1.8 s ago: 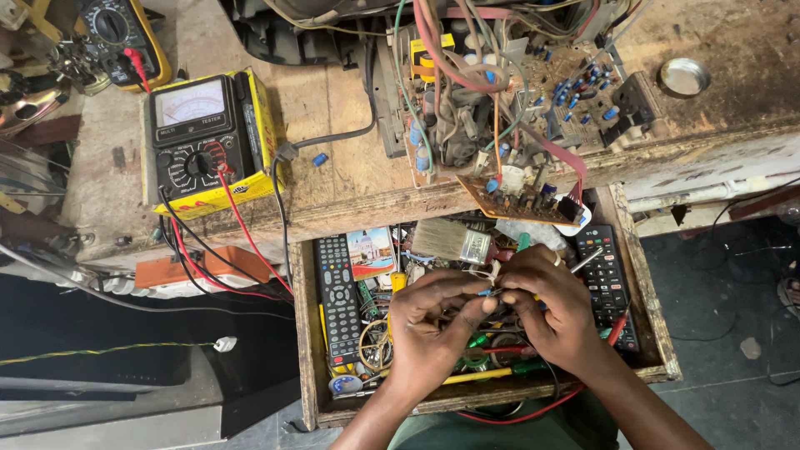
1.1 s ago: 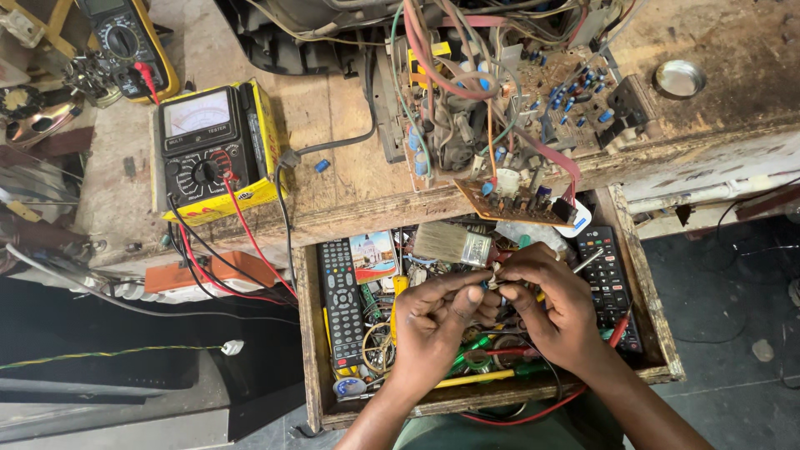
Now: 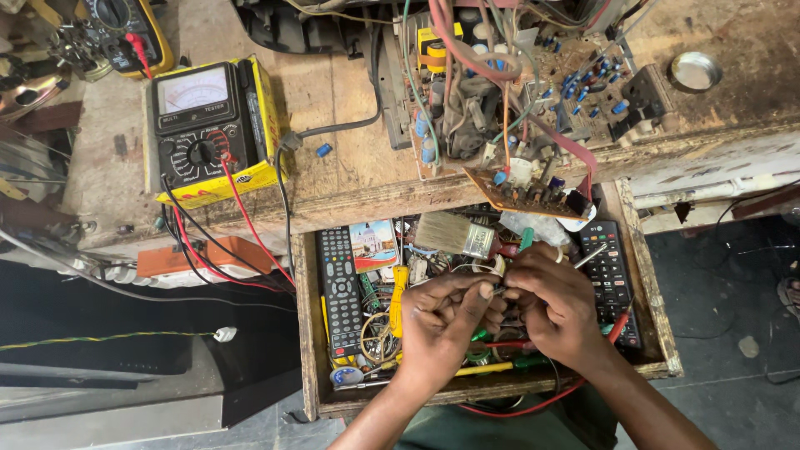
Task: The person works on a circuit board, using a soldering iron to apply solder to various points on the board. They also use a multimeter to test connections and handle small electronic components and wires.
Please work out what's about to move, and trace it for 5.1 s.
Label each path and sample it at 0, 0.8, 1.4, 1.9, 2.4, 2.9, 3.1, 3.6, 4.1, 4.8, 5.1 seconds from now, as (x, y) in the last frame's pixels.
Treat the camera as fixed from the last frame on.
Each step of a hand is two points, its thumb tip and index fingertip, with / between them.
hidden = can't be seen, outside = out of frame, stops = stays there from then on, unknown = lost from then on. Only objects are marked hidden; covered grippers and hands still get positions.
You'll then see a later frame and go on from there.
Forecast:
small blue capacitor: hidden (474, 268) (470, 265) (471, 265) (435, 256) (447, 252) (476, 247) (610, 248) (595, 233) (592, 241) (578, 242)
small round metal flux tin: (695, 71) (695, 71) (695, 71) (695, 71) (695, 71) (695, 71) (705, 65) (674, 236) (679, 265) (665, 279) (679, 254)
thin flat metal file: (495, 276) (490, 268) (488, 264) (491, 263) (540, 296) (597, 333) stops
left hand: (485, 288)/(496, 280) (469, 279)/(467, 266) (465, 275)/(465, 261) (464, 275)/(465, 263) (429, 266)/(429, 248) (441, 263)/(436, 244) (470, 260)/(468, 240) (600, 261)/(595, 239) (583, 244)/(583, 226) (586, 251)/(583, 236) (570, 253)/(569, 241)
right hand: (529, 293)/(511, 277) (496, 277)/(497, 261) (498, 276)/(496, 263) (498, 271)/(495, 255) (626, 226)/(621, 217) (697, 121)/(737, 74) (688, 87)/(716, 39) (634, 264)/(698, 207) (628, 286)/(687, 232) (616, 295)/(655, 248) (637, 273)/(679, 230)

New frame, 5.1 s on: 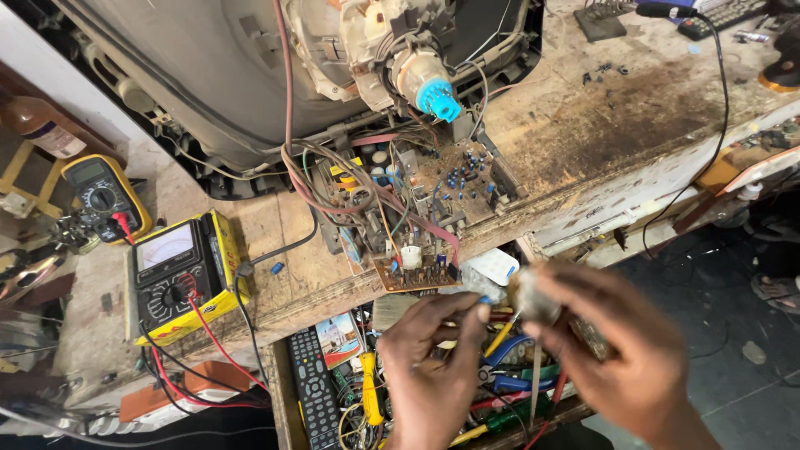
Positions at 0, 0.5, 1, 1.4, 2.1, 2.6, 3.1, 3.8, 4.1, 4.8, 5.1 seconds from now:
small blue capacitor: (485, 301) (437, 325) hidden hidden (436, 262) (435, 253) (415, 271) (403, 272) (403, 273) (409, 267) (412, 268)
small round metal flux tin: (534, 297) (563, 149) stops
small green and brown circuit board: (418, 271) (418, 271) (418, 271) (418, 271) (414, 290) (412, 287) (410, 289) (399, 293) (400, 294) (410, 292) (420, 285)
left hand: (481, 312)/(478, 301) (434, 334)/(425, 322) (479, 346)/(471, 340) (408, 295)/(420, 306) (413, 328)/(395, 284) (413, 325)/(396, 281) (422, 323)/(399, 278) (424, 323)/(398, 275) (424, 323)/(399, 276) (422, 315)/(398, 273) (422, 311)/(382, 277)
right hand: (535, 316)/(546, 275) (562, 172)/(579, 143) (495, 363)/(487, 335) (508, 297)/(480, 276) (450, 272)/(438, 245) (451, 263)/(440, 242) (436, 280)/(424, 256) (418, 282)/(409, 262) (419, 283)/(412, 264) (431, 281)/(402, 250) (480, 316)/(456, 266)

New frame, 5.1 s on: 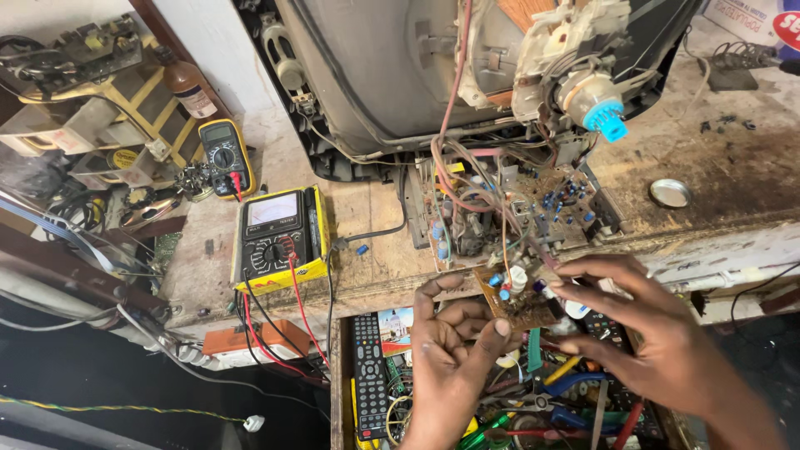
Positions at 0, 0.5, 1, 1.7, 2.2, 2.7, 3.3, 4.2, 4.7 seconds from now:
small blue capacitor: (495, 280) (514, 275) (535, 269) hidden hidden hidden hidden hidden hidden
small green and brown circuit board: (518, 296) (543, 285) (559, 270) (549, 207) (559, 198) (605, 180) stops
left hand: (500, 323)/(462, 282) (523, 321)/(477, 256) (526, 291)/(534, 258) (520, 243)/(516, 219) (527, 230)/(518, 208) (573, 219)/(557, 198) (570, 217)/(548, 199) stops
right hand: (560, 343)/(548, 287) (599, 303)/(584, 284) (624, 275)/(612, 259) (588, 187)/(583, 165) outside outside unknown

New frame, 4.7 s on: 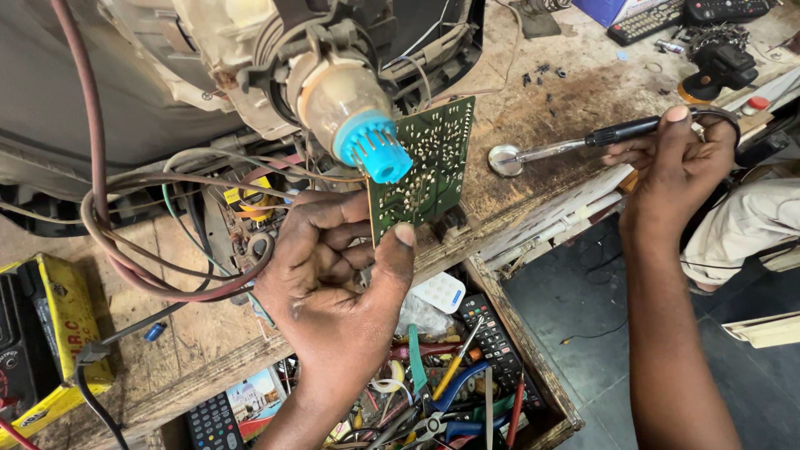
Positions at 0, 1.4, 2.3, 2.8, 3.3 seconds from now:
small green and brown circuit board: (421, 169) (422, 169) (418, 161) (431, 157) (436, 153)
black-handled soldering iron: (609, 135) (665, 153) (702, 231) (712, 247) hidden
left hand: (398, 228)/(368, 207) (398, 229)/(371, 206) (401, 221)/(390, 197) (415, 215)/(401, 193) (420, 211)/(403, 194)
right hand: (681, 121)/(679, 133) (759, 160)/(741, 151) (773, 225)/(716, 223) (792, 206)/(682, 223) outside/(709, 266)

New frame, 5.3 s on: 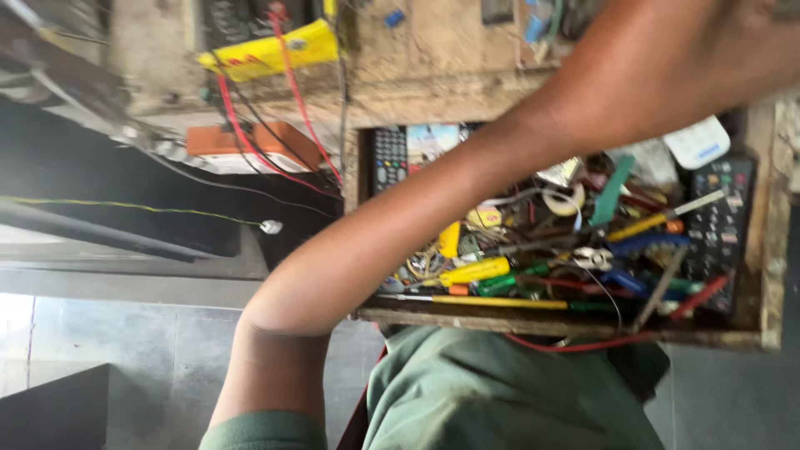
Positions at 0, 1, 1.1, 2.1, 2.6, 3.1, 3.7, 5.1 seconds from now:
black-handled soldering iron: hidden (501, 280) (498, 280) (501, 258) (660, 228) outside outside outside
green solder wire spool: hidden hidden hidden hidden (620, 237) outside outside outside
long yellow-shafted screwdriver with green handle: (512, 302) (512, 302) (512, 302) (512, 302) (580, 231) (557, 289) stops

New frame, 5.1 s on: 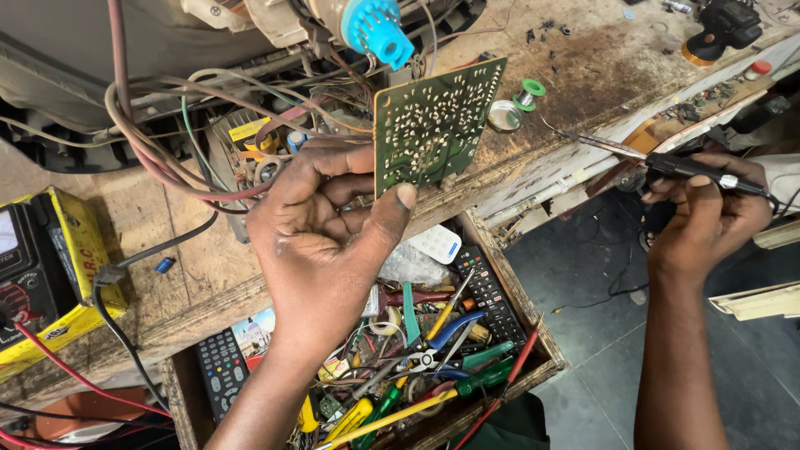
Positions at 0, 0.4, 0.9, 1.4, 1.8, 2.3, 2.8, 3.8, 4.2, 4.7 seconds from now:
small green and brown circuit board: (435, 127) (436, 128) (435, 123) (439, 103) (443, 100) (454, 92) (463, 96) stops
black-handled soldering iron: (662, 162) (660, 162) (659, 163) (720, 175) (703, 186) (658, 189) (593, 230) (563, 222) (590, 200) (593, 202)
left hand: (401, 191)/(383, 159) (400, 194)/(380, 160) (402, 189)/(384, 157) (419, 168)/(397, 140) (422, 158)/(405, 129) (431, 153)/(414, 123) (438, 158)/(422, 132) stops
right hand: (699, 181)/(700, 171) (698, 182)/(700, 171) (704, 177)/(696, 174) (784, 201)/(751, 205) outside/(757, 214) (780, 210)/(719, 202) (657, 282)/(678, 241) (608, 271)/(623, 227) (671, 230)/(601, 246) (669, 237)/(600, 239)

